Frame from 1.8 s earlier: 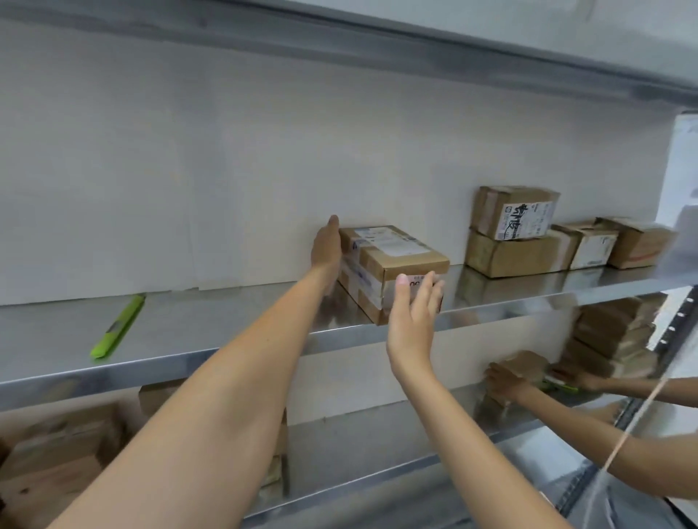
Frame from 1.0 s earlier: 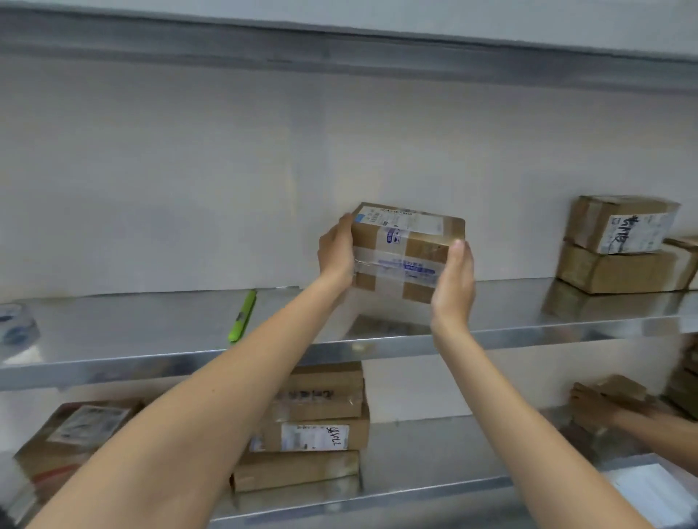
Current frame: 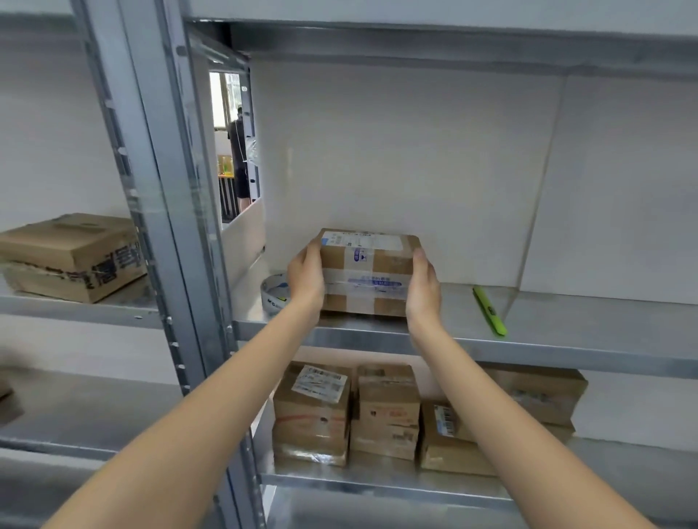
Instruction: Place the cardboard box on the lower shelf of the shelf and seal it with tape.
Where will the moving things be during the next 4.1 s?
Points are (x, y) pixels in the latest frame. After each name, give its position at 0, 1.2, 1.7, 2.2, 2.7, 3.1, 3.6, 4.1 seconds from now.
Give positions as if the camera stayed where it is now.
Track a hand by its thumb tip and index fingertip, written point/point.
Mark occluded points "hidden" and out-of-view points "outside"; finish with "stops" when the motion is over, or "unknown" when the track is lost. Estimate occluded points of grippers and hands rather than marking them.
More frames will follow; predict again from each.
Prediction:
taped cardboard box with blue print: (366, 273) (353, 241) (353, 267) (353, 251) (350, 273) (345, 278) stops
roll of clear tape: (276, 294) (276, 294) (276, 294) (276, 294) (277, 281) (281, 229) (386, 241) (396, 248)
left hand: (317, 236)/(329, 240) (304, 243)/(323, 246) (325, 242)/(335, 255) (315, 259)/(321, 243) (293, 273)/(290, 274) (291, 226)/(293, 231) (380, 227)/(390, 236) (397, 255)/(400, 258)
right hand: (420, 252)/(418, 252) (412, 267)/(419, 256) (419, 253)/(423, 260) (402, 273)/(414, 256) (417, 256)/(415, 269) (407, 242)/(434, 221) (387, 216)/(383, 217) (396, 204)/(398, 219)

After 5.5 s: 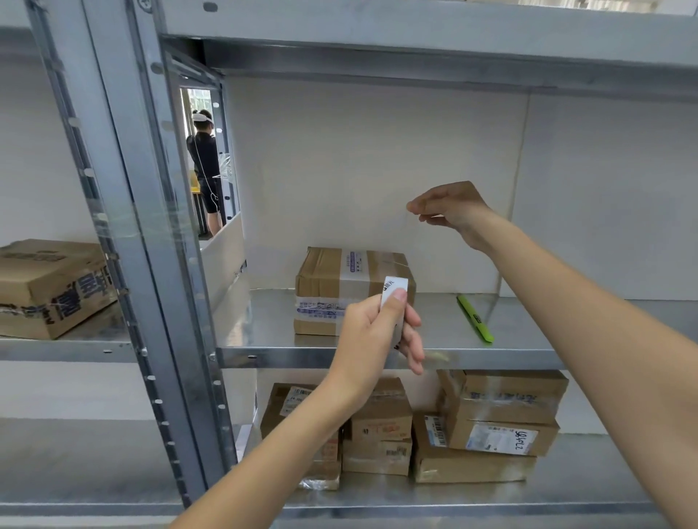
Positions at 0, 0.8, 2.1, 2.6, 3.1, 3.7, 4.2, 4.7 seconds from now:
taped cardboard box with blue print: (352, 288) (352, 288) (345, 289) (341, 292) (336, 293) (343, 292) (359, 308) (357, 299)
roll of clear tape: (394, 308) (394, 311) (373, 330) (316, 345) (315, 345) (310, 342) (368, 242) (369, 243)
left hand: (402, 290)/(419, 325) (401, 298)/(419, 329) (386, 293)/(366, 255) (347, 308)/(335, 264) (355, 298)/(342, 263) (349, 291)/(337, 259) (365, 228)/(361, 236) (361, 224)/(364, 233)
right hand: (408, 210)/(412, 208) (392, 235)/(390, 235) (386, 262)/(386, 264) (401, 253)/(392, 255) (360, 274)/(355, 260) (340, 311)/(368, 254) (385, 273)/(377, 306) (340, 305)/(399, 250)

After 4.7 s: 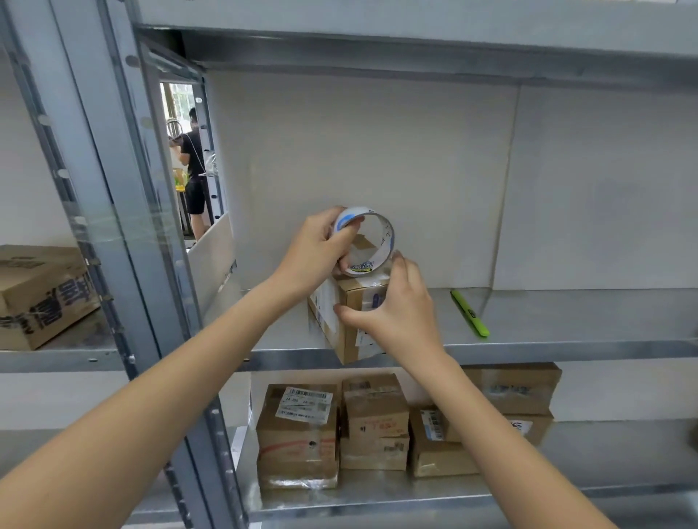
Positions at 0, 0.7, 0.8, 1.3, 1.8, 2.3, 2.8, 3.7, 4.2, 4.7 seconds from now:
taped cardboard box with blue print: (351, 300) (344, 294) (340, 295) (336, 287) (344, 290) (364, 302) (364, 302) (354, 296) stops
roll of clear tape: (362, 242) (304, 294) (304, 299) (303, 301) (333, 229) (403, 248) (400, 247) (319, 263) (304, 301) (307, 306)
left hand: (353, 222)/(356, 232) (302, 264)/(319, 241) (301, 270)/(320, 243) (299, 274)/(315, 246) (326, 222)/(318, 188) (395, 238)/(392, 235) (388, 237)/(388, 225) (332, 234)/(364, 227) (318, 279)/(344, 267) (318, 283)/(343, 267)
right hand: (334, 306)/(393, 247) (333, 302)/(380, 257) (331, 300)/(369, 261) (333, 304)/(329, 275) (355, 254)/(374, 266) (356, 290)/(424, 256) (335, 306)/(428, 259) (331, 304)/(417, 261) (332, 305)/(413, 262) (334, 302)/(381, 270)

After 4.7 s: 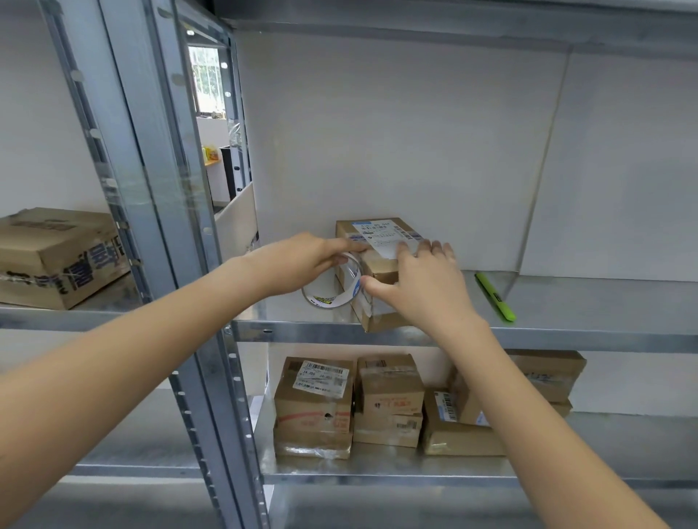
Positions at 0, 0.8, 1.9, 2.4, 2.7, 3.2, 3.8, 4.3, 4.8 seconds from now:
taped cardboard box with blue print: (382, 267) (394, 265) (412, 271) (416, 280) (412, 270) (411, 269) (407, 270) (411, 268) (411, 285)
roll of clear tape: (332, 280) (329, 285) (447, 209) (440, 207) (378, 220) (367, 241) (364, 265) (364, 264) (441, 225)
left hand: (344, 257)/(369, 242) (341, 262)/(357, 239) (443, 219)/(439, 231) (418, 205)/(408, 221) (375, 192)/(342, 207) (346, 235)/(342, 236) (340, 257)/(338, 257) (345, 259)/(352, 253) (436, 196)/(435, 216)
right hand: (359, 277)/(407, 248) (363, 282)/(361, 258) (398, 263)/(471, 225) (405, 265)/(458, 239) (400, 267)/(457, 240) (393, 266)/(456, 210) (394, 266)/(402, 231) (395, 267)/(419, 224) (441, 260)/(427, 277)

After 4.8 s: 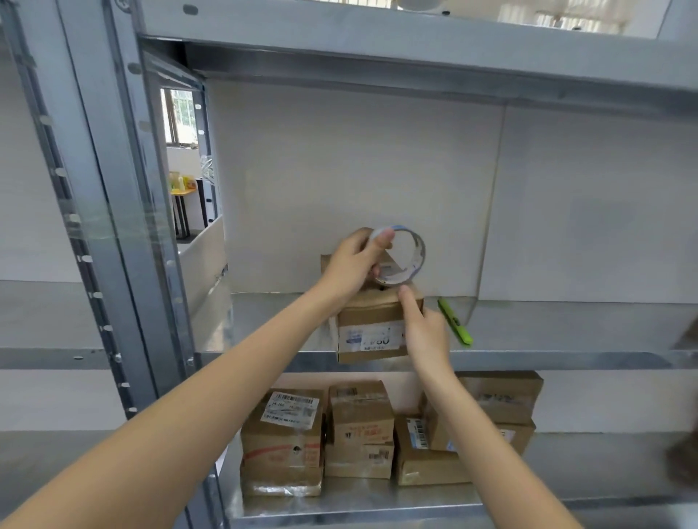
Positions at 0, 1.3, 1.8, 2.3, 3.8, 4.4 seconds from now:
roll of clear tape: (396, 255) (375, 258) (375, 262) (364, 260) stops
green utility knife: (455, 321) (455, 321) (455, 321) (455, 321) (454, 268) (443, 276)
left hand: (390, 229)/(391, 247) (407, 244)/(400, 251) (409, 259)/(386, 277) (397, 257)/(386, 270) stops
right hand: (398, 288)/(387, 304) (396, 285)/(413, 265) (395, 285)/(405, 269) (395, 285)/(404, 268) (457, 263)/(445, 256) (445, 273)/(435, 278)

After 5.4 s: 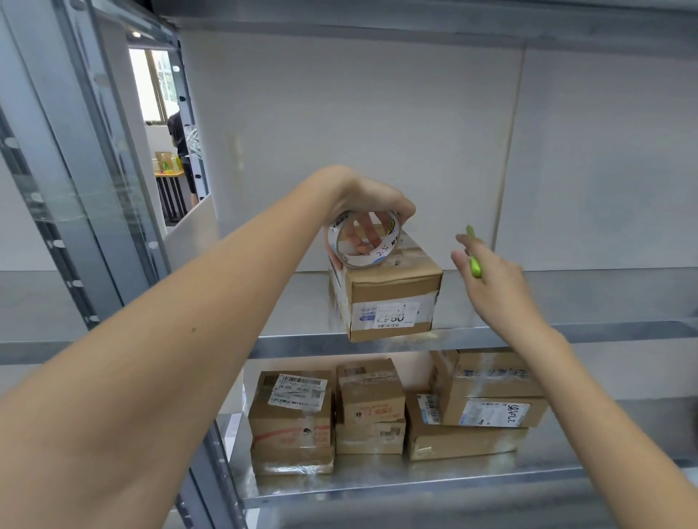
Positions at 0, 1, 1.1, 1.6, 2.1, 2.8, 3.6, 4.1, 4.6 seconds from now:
taped cardboard box with blue print: (385, 286) (385, 286) (385, 286) (385, 286) (385, 286) (385, 286) (360, 278) (364, 287) (379, 287)
roll of clear tape: (363, 236) (359, 236) (357, 236) (335, 240) (314, 220) (290, 209) (249, 261) (230, 298) (230, 298)
green utility knife: (473, 253) (469, 306) (468, 314) stops
left hand: (399, 226)/(393, 234) (401, 223)/(394, 238) (394, 212)/(390, 234) (355, 196)/(361, 211) (354, 228)/(354, 231) (345, 208)/(336, 224) (278, 278)/(281, 270) (301, 245)/(302, 204) (358, 245)/(357, 226)
right hand: (452, 256)/(454, 239) (373, 279)/(383, 245) (380, 262)/(385, 242) (360, 197)/(368, 194) (343, 205)/(344, 208) (333, 203)/(334, 212) (315, 257)/(373, 229) (354, 303)/(389, 276) (392, 203)/(406, 202)

